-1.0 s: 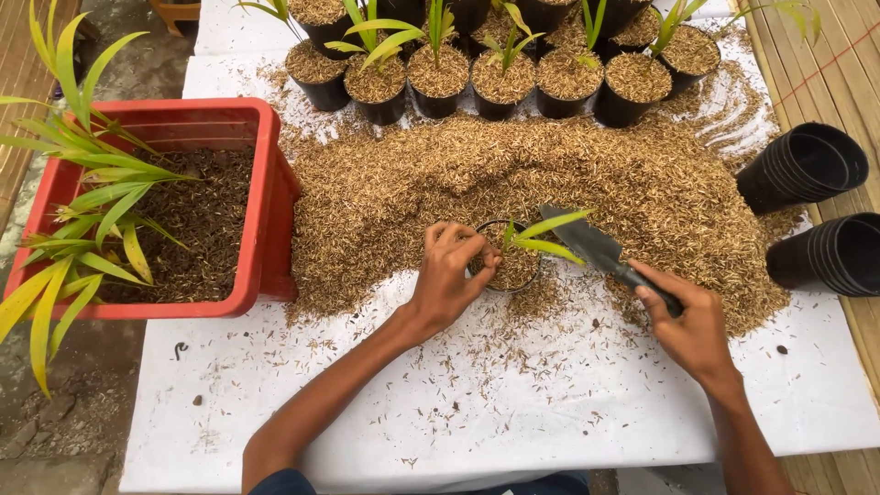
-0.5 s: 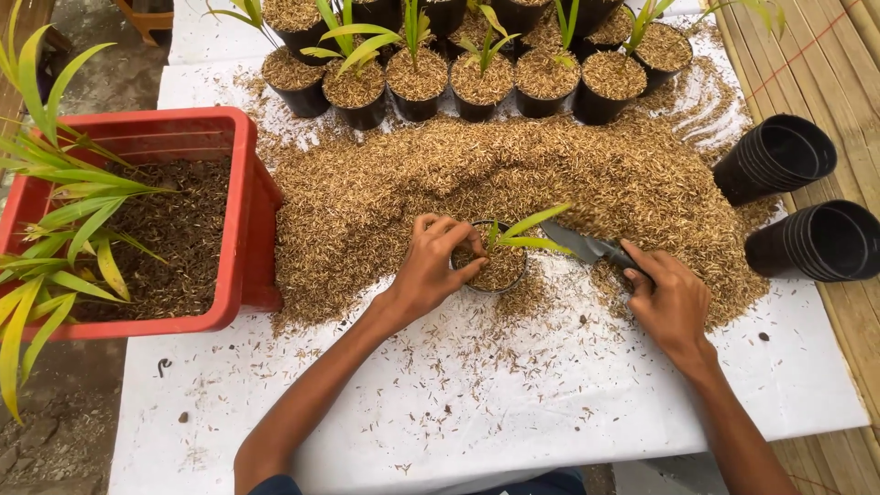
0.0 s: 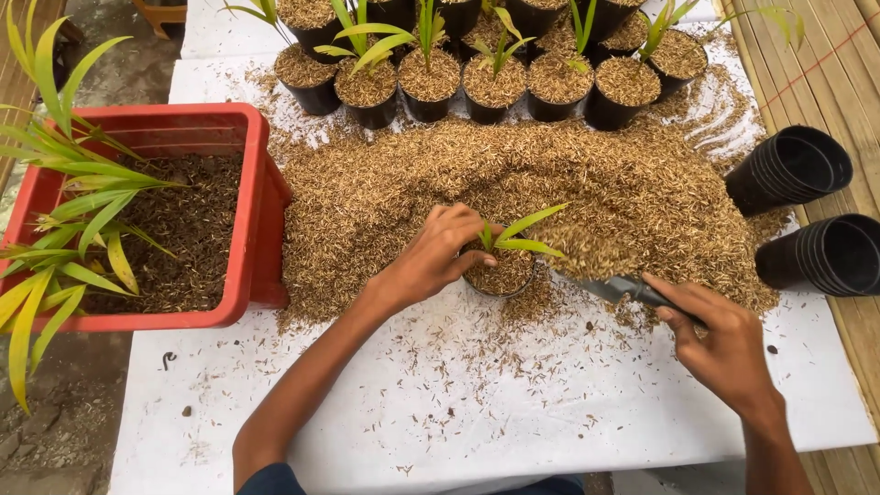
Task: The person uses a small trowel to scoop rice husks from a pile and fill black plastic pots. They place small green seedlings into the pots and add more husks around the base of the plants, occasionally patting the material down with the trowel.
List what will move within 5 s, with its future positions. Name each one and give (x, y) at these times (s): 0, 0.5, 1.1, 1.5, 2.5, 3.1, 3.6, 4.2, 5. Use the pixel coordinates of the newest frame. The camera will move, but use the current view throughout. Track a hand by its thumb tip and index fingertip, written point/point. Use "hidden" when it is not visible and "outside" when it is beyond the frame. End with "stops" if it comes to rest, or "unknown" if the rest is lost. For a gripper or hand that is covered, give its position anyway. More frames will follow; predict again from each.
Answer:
small dark garden trowel: (616, 285) (551, 314) (572, 293) (601, 300) (575, 238) (480, 346) (525, 343) (515, 363) (453, 303)
black plastic pot with seedling: (498, 265) (500, 263) (486, 264) (486, 267) (443, 251) (349, 272) (348, 276) (351, 276) (341, 278)
left hand: (493, 267)/(504, 237) (494, 264)/(500, 241) (492, 274)/(491, 255) (478, 279)/(486, 255) (460, 288)/(428, 216) (380, 305)/(322, 250) (378, 307)/(320, 250) (381, 305)/(323, 247) (372, 311)/(316, 262)
right hand: (662, 314)/(652, 276) (605, 329)/(578, 297) (632, 305)/(591, 280) (650, 321)/(627, 291) (619, 257)/(603, 241) (522, 353)/(497, 336) (567, 357)/(543, 337) (558, 374)/(534, 354) (487, 316)/(471, 304)

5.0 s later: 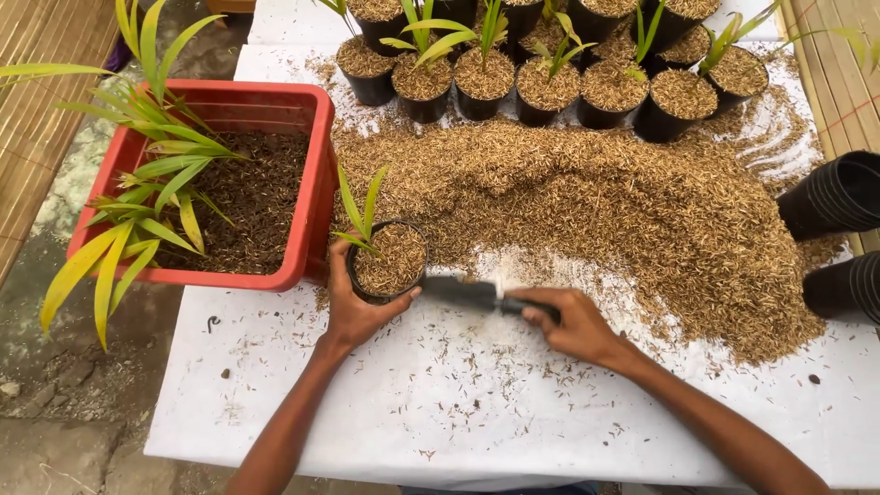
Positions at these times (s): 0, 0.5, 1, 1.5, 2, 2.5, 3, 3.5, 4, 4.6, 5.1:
small dark garden trowel: (490, 297) (593, 257) (616, 250) (613, 231) (605, 215) (597, 203) (563, 198) (644, 233) (633, 262) (609, 240) (590, 221)
black plastic pot with seedling: (386, 261) (429, 275) (531, 269) (526, 267) (522, 264) (517, 262) (511, 262) (509, 262) (506, 260) (521, 264) (516, 260)
left hand: (413, 296)/(365, 243) (446, 311)/(414, 244) (530, 305)/(532, 212) (529, 301)/(509, 221) (541, 299)/(506, 224) (524, 293)/(499, 224) (532, 292)/(485, 231) (538, 295)/(489, 227) (531, 291)/(487, 222) (530, 300)/(497, 224) (518, 295)/(494, 222)
right hand: (524, 313)/(507, 300) (626, 287)/(615, 263) (654, 277)/(641, 255) (662, 254)/(647, 229) (659, 238)/(636, 211) (652, 217)/(625, 196) (619, 217)/(591, 188) (694, 253)/(672, 239) (674, 292)/(661, 262) (669, 272)/(651, 235) (642, 243)/(629, 221)

